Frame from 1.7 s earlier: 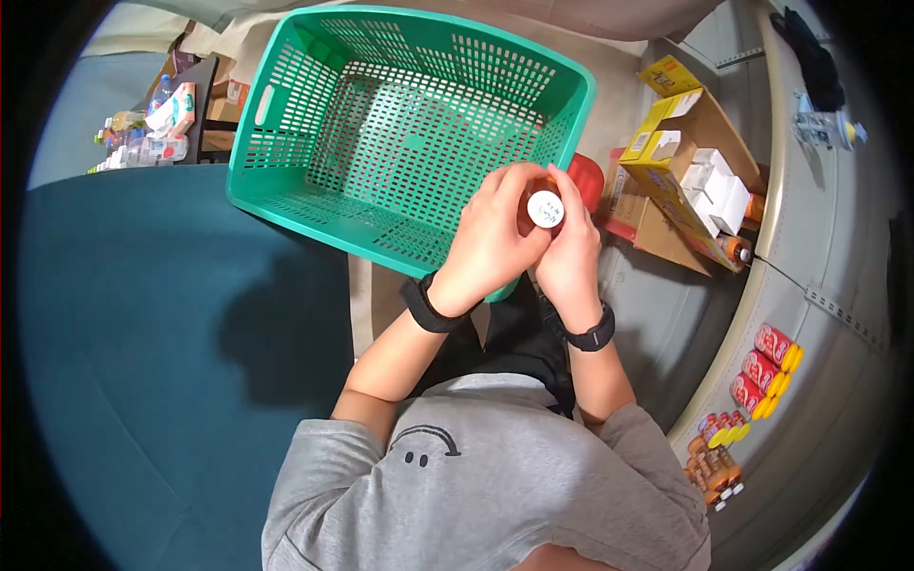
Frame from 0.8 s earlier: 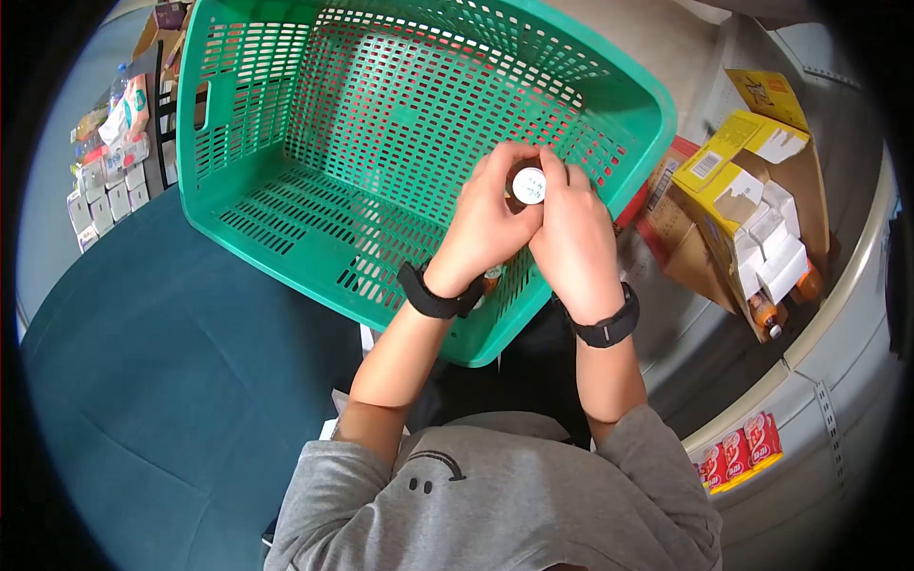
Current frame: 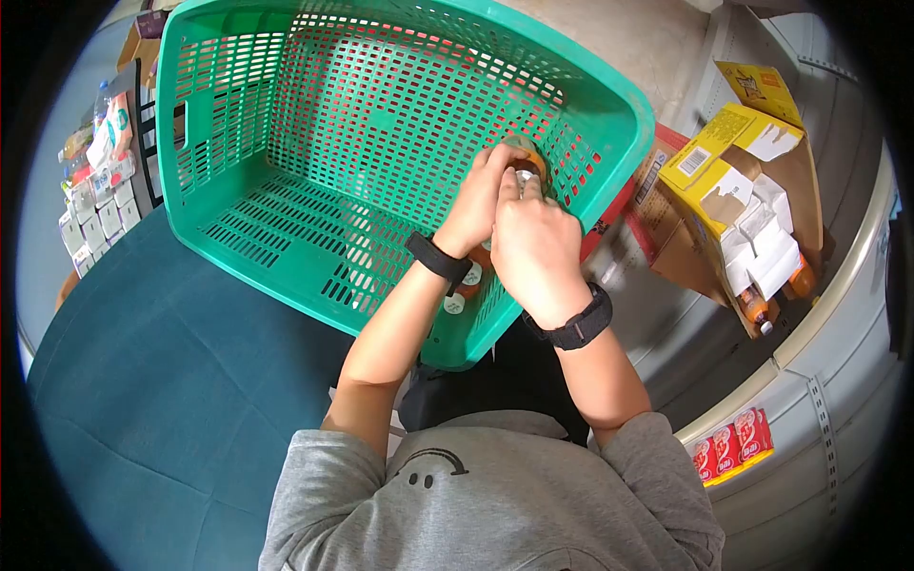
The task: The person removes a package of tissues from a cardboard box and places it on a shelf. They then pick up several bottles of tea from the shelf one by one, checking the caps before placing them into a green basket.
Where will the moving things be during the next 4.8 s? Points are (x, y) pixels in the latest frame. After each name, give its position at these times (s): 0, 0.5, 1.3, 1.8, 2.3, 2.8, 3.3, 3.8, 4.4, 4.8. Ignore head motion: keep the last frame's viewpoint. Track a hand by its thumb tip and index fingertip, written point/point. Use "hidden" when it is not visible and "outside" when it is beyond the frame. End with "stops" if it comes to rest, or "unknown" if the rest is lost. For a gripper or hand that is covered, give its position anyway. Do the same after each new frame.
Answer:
tea bottle with white cap: (526, 167) (517, 165) (513, 184) stops
left hand: (522, 180)/(520, 157) (534, 228)/(535, 182) (355, 428)/(349, 400) (351, 501)/(352, 490) (414, 530)/(428, 525) (499, 540)/(516, 534) (542, 540)/(553, 533) (571, 545)/(583, 537) (649, 525)/(662, 517) (644, 524)/(665, 516)
right hand: (510, 220)/(520, 177) (480, 235)/(496, 206) (430, 432)/(433, 413) (366, 485)/(367, 477) (427, 511)/(433, 506) (507, 536)/(512, 532) (549, 539)/(552, 534) (565, 535)/(569, 530) (634, 523)/(642, 514) (654, 501)/(663, 500)

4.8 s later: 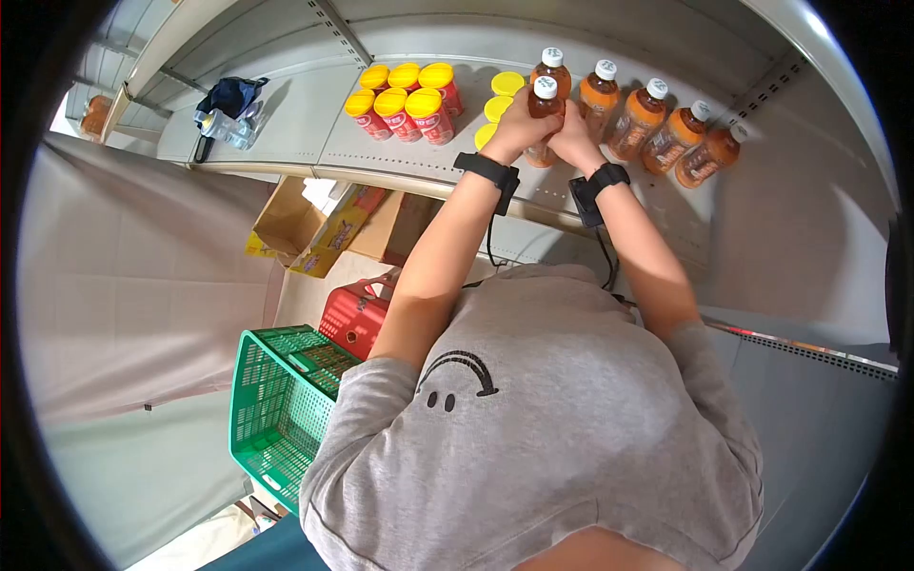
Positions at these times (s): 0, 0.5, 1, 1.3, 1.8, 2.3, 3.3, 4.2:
tea bottle with white cap: (543, 117) (567, 133) (571, 241) (538, 305) (405, 417) (339, 492) (270, 466) (259, 383)
left hand: (564, 117)/(543, 89) (585, 153)/(549, 108) (592, 282)/(546, 249) (554, 344)/(506, 322) (409, 449)/(372, 439) (340, 507)/(318, 504) (268, 464)/(260, 469) (252, 386)/(243, 381)
right hand: (537, 130)/(555, 104) (570, 158)/(577, 136) (573, 255)/(566, 227) (537, 321)/(523, 294) (408, 427)/(393, 406) (345, 499)/(325, 486) (268, 470)/(261, 456) (263, 383)/(257, 367)

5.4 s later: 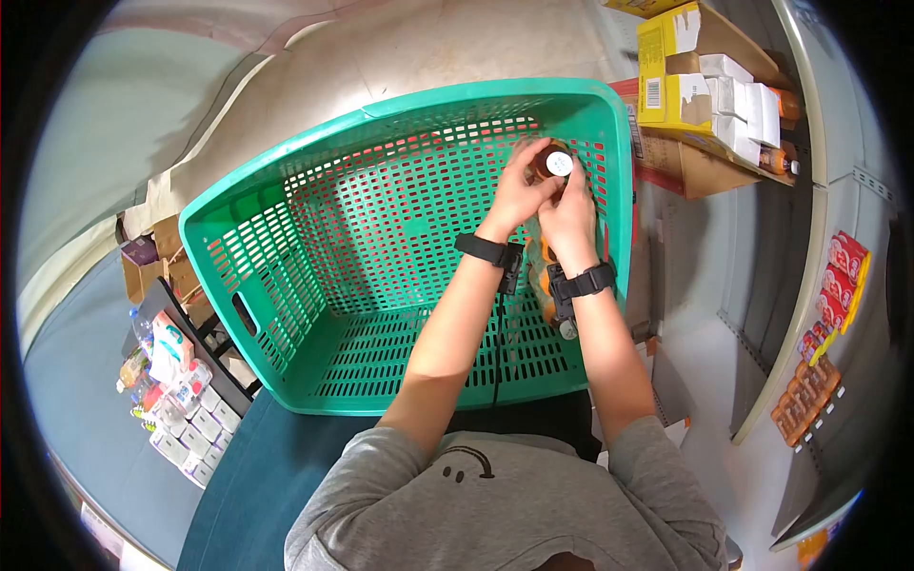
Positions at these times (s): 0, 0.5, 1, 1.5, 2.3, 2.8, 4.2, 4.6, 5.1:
left hand: (560, 183)/(549, 140) (499, 194)/(502, 180) (625, 300)/(632, 282) (729, 445)/(733, 436) (745, 504)/(748, 497) (798, 479)/(801, 470) (841, 411)/(840, 400) (812, 434)/(812, 424) (787, 464)/(793, 453)
right hand: (551, 190)/(574, 160) (551, 269)/(561, 248) (620, 358)/(630, 341) (697, 443)/(701, 435) (715, 484)/(720, 478) (749, 470)/(751, 464) (786, 440)/(788, 433) (772, 450)/(772, 443) (779, 451)/(777, 451)

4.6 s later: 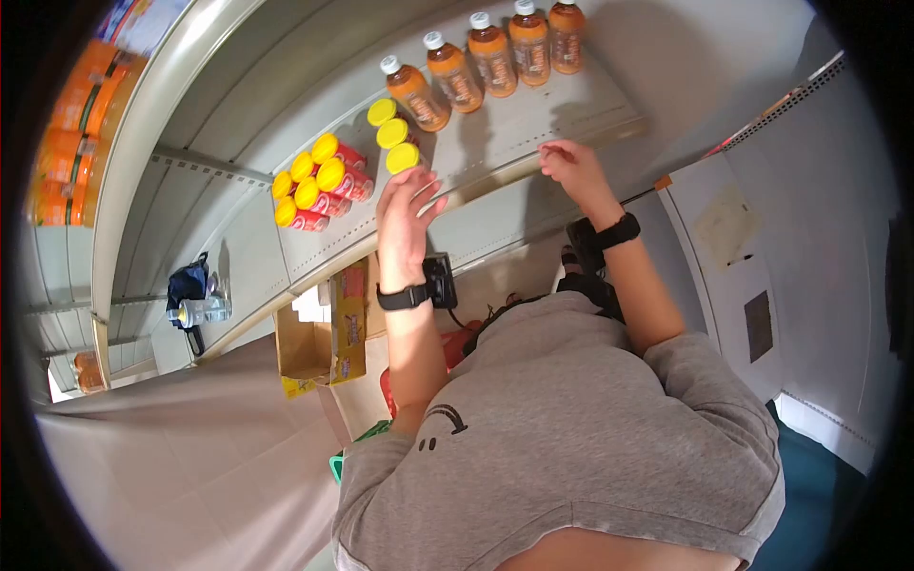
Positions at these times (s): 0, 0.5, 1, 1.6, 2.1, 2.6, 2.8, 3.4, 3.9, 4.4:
tea bottle with white cap: (567, 37) (565, 33) (555, 39) (568, 37) (582, 46) (500, 143) (481, 226) (456, 433) (443, 470) (391, 462)
left hand: (410, 179)/(416, 169) (588, 21)/(568, 15) (575, 13)/(553, 6) (587, 38)/(561, 21) (613, 55)/(566, 28) (546, 180)/(481, 168) (518, 289)/(455, 280) (478, 503)/(437, 492) (452, 522)/(426, 514) (390, 501)/(377, 495)
right hand: (543, 154)/(539, 152) (588, 51)/(602, 38) (567, 26)/(579, 2) (567, 45)/(573, 22) (591, 69)/(590, 25) (523, 198)/(496, 134) (499, 299)/(466, 233) (475, 481)/(438, 453) (462, 508)/(423, 490) (410, 489)/(371, 476)

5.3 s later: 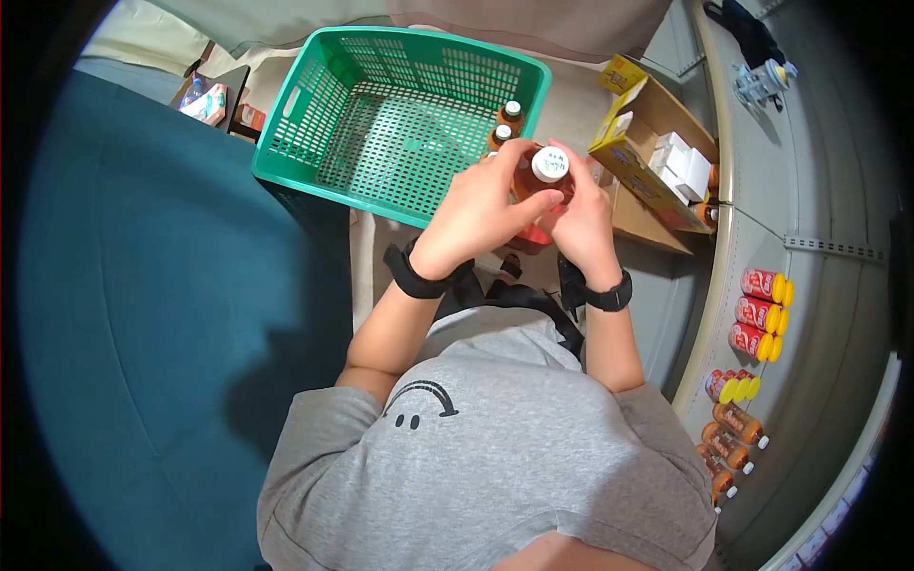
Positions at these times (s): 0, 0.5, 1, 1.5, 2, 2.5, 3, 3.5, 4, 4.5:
tea bottle with white cap: (541, 178) (452, 160) (457, 186) (454, 190) (448, 203) (445, 193) (448, 203) stops
left hand: (554, 202)/(534, 147) (449, 159)/(443, 136) (453, 178)/(449, 165) (450, 177)/(448, 167) (455, 192)/(448, 196) (449, 176)/(447, 183) (454, 149)/(457, 165) (479, 181)/(481, 194) (584, 349)/(580, 347) (602, 403)/(600, 395)
right hand: (529, 203)/(552, 143) (436, 171)/(444, 134) (444, 187)/(453, 167) (443, 183)/(453, 169) (449, 201)/(449, 193) (448, 187)/(450, 184) (453, 170)/(459, 167) (472, 214)/(482, 206) (560, 353)/(567, 346) (580, 399)/(584, 387)

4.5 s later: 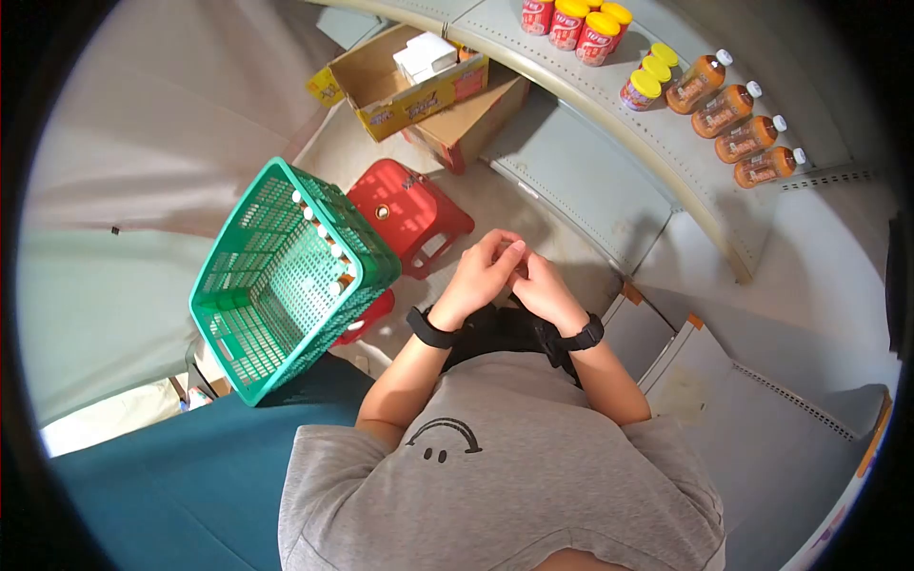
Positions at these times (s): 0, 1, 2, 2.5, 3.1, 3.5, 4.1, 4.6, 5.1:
tea bottle with white cap: (767, 167) (767, 167) (767, 167) (770, 167) (764, 185) (755, 208) (756, 179) (588, 166) (389, 240)
left hand: (517, 246)/(518, 243) (543, 124)/(545, 115) (667, 114)/(663, 109) (802, 186)/(792, 147) (779, 200)/(788, 174) (767, 221)/(782, 199) (774, 198)/(788, 173) (587, 200)/(583, 156) (368, 287)/(339, 260)
right hand: (504, 268)/(499, 257) (561, 139)/(570, 134) (712, 156)/(709, 155) (774, 176)/(784, 183) (759, 185)/(777, 190) (762, 198)/(770, 199) (755, 173)/(773, 169) (585, 172)/(579, 159) (372, 263)/(373, 235)

